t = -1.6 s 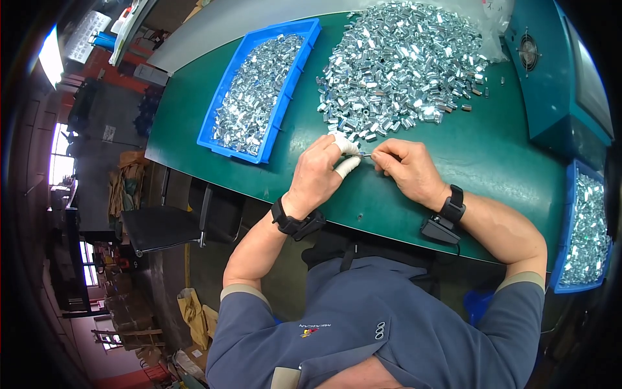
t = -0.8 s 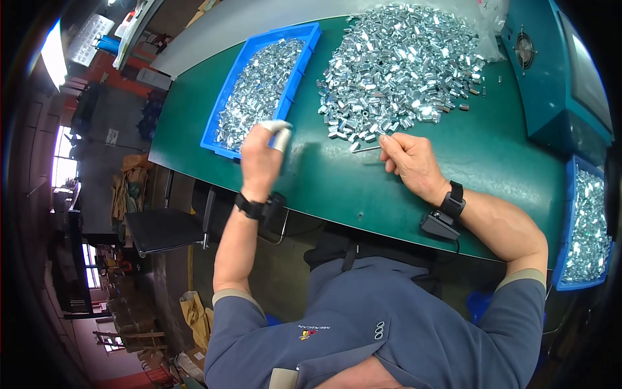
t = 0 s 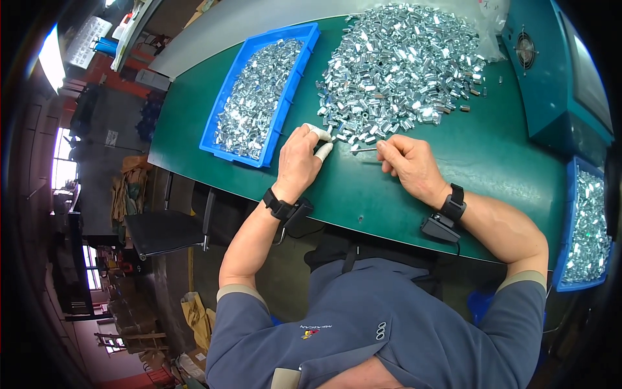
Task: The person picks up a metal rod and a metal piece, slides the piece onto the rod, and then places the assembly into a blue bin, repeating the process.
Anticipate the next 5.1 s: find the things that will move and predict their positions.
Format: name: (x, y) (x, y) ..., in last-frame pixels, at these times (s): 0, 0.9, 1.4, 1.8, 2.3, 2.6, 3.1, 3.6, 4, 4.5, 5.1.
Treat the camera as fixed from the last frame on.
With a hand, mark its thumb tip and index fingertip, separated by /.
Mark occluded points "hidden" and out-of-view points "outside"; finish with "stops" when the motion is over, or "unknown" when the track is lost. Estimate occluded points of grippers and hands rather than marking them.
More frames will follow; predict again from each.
small silver metal sleeve: (330, 140) (348, 159) (355, 163) hidden hidden hidden hidden hidden hidden hidden hidden
small silver metal sleeve: hidden hidden hidden hidden (326, 138) (322, 143) (338, 153) (349, 158) hidden hidden hidden
left hand: (327, 146)/(326, 137) (354, 166)/(352, 153) (360, 167)/(358, 156) (268, 120)/(262, 104) (321, 148)/(324, 136) (321, 150)/(321, 140) (338, 159)/(340, 149) (346, 162)/(348, 153) unknown
right hand: (378, 144)/(381, 162) (374, 156)/(374, 165) (374, 155)/(379, 174) (380, 143)/(382, 167) (380, 144)/(382, 167) (378, 146)/(380, 167) (375, 152)/(376, 163) (375, 158)/(377, 165) (373, 159)/(380, 173) (381, 143)/(383, 167) (378, 145)/(380, 167)

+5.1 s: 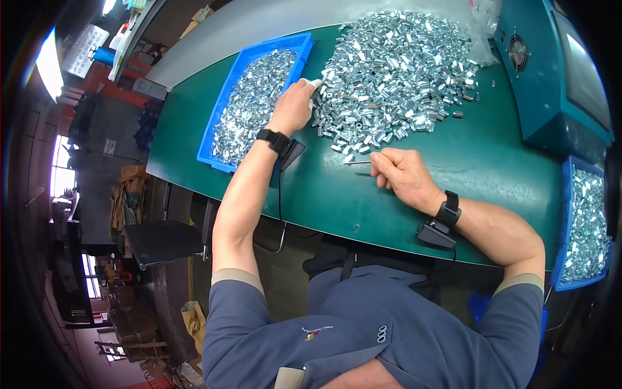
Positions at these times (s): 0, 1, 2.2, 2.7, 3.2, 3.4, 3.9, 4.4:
thin metal rod: (360, 162) (361, 161) (358, 184) (371, 181) (364, 174) (363, 174) (359, 170) (366, 173)
small silver metal sleeve: hidden (323, 175) (350, 185) (361, 186) hidden hidden hidden hidden
small silver metal sleeve: hidden (303, 151) (303, 151) (303, 151) (303, 151) (303, 151) (336, 174) (357, 174)
left hand: (310, 100)/(320, 83) (324, 182)/(322, 169) (352, 191)/(351, 181) (363, 190)/(358, 183) (273, 152)/(267, 145) (290, 155)/(288, 140) (341, 181)/(338, 171) (359, 180)/(354, 173)
right hand: (373, 154)/(376, 175) (374, 157)/(377, 177) (364, 181)/(370, 190) (371, 174)/(383, 187) (377, 163)/(382, 178) (375, 163)/(380, 178) (373, 166)/(374, 170) (372, 168)/(379, 178)

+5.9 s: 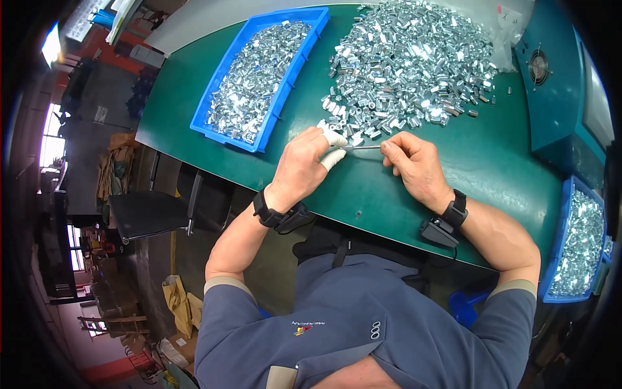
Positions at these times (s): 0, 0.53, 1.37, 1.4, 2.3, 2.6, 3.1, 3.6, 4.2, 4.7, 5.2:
thin metal rod: (365, 147) (371, 150) (370, 158) (369, 159) (363, 149) (366, 147) (363, 148) (361, 152) (367, 154) (370, 157) (372, 152)
small silver metal sleeve: (342, 148) (354, 150) (360, 158) (359, 159) hidden hidden hidden hidden hidden hidden hidden
small silver metal sleeve: hidden hidden hidden hidden hidden hidden (310, 137) (339, 150) (353, 153) (362, 156) (355, 156)
left hand: (341, 155)/(342, 145) (350, 157)/(351, 146) (362, 163)/(361, 152) (363, 164)/(361, 153) (286, 142)/(287, 136) (247, 97)/(245, 80) (307, 144)/(312, 130) (339, 157)/(340, 148) (353, 159)/(351, 151) (362, 163)/(361, 153) (357, 161)/(355, 153)
right hand: (383, 146)/(382, 154) (383, 146)/(382, 163) (379, 153)/(379, 163) (378, 153)/(380, 164) (381, 146)/(382, 162) (383, 143)/(384, 160) (379, 147)/(382, 163) (377, 152)/(379, 162) (378, 152)/(382, 167) (377, 150)/(377, 163) (383, 143)/(386, 164)

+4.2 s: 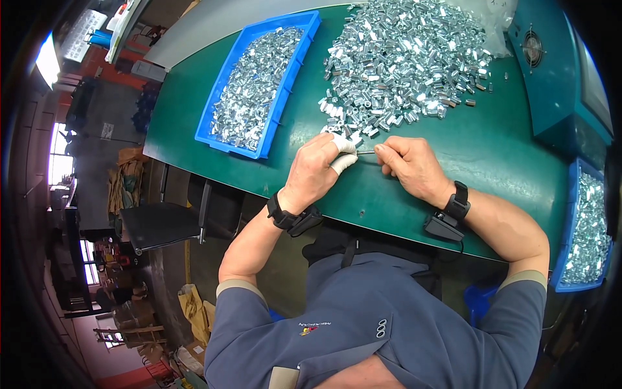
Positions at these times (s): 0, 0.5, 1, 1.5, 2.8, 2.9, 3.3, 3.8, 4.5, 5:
small silver metal sleeve: hidden hidden hidden hidden hidden hidden hidden hidden (324, 103) (316, 140)
left hand: (353, 159)/(350, 151) (363, 162)/(361, 152) (357, 161)/(354, 153) (301, 127)/(305, 109) (354, 156)/(351, 146) (355, 157)/(352, 148) (364, 155)/(363, 145) (358, 159)/(358, 149) (320, 112)/(325, 98) (314, 146)/(314, 134)
right hand: (377, 150)/(382, 165) (376, 148)/(378, 161) (381, 141)/(387, 162) (382, 137)/(386, 158) (382, 144)/(382, 154) (382, 144)/(381, 152) (381, 148)/(378, 151) (383, 137)/(387, 159) (383, 135)/(387, 157) (380, 141)/(383, 158)

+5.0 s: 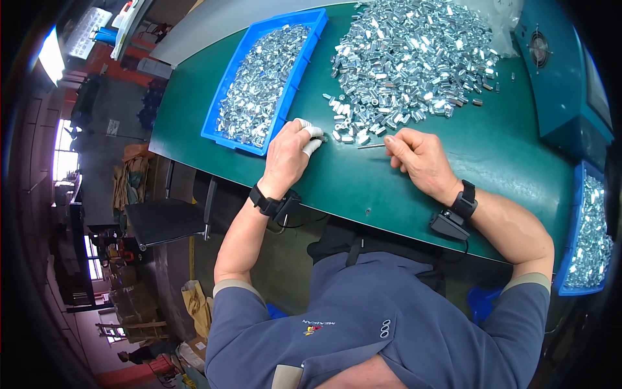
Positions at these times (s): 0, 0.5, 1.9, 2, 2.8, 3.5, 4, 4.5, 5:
thin metal rod: (372, 146) (370, 147) (374, 141) (372, 141) (373, 141) (379, 144) (380, 132) (378, 133) (372, 143)
small silver metal sleeve: (322, 138) (351, 149) hidden hidden hidden hidden hidden hidden hidden
small silver metal sleeve: hidden hidden (325, 97) (323, 100) (355, 141) (372, 145) hidden hidden hidden
left hand: (320, 143)/(319, 132) (350, 155)/(352, 144) (317, 99)/(318, 83) (321, 104)/(322, 93) (355, 149)/(355, 138) (371, 151)/(371, 143) (273, 94)/(270, 86) (336, 107)/(334, 94) (356, 152)/(355, 136)
right hand: (386, 139)/(389, 156) (385, 141)/(384, 149) (389, 134)/(389, 154) (387, 134)/(387, 153) (387, 139)/(384, 147) (384, 143)/(387, 160) (394, 128)/(393, 149) (393, 129)/(392, 150) (385, 144)/(384, 155)

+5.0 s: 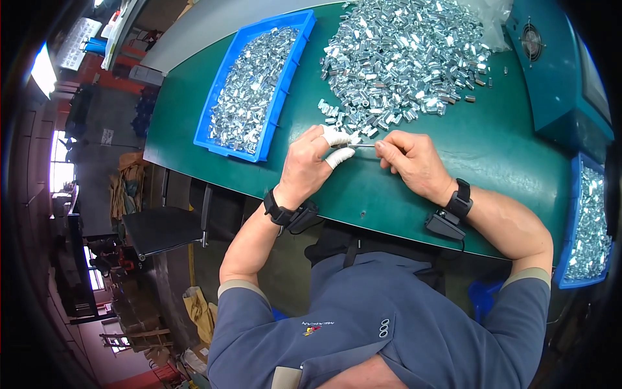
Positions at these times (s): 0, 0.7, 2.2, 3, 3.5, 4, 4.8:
small silver metal sleeve: (349, 145) (363, 151) hidden hidden hidden hidden hidden
small silver metal sleeve: hidden hidden hidden (344, 144) (365, 150) (338, 142) hidden
left hand: (349, 154)/(348, 138) (365, 158)/(363, 147) (312, 113)/(312, 94) (344, 153)/(346, 141) (364, 155)/(366, 147) (336, 150)/(338, 139) (312, 129)/(315, 117)

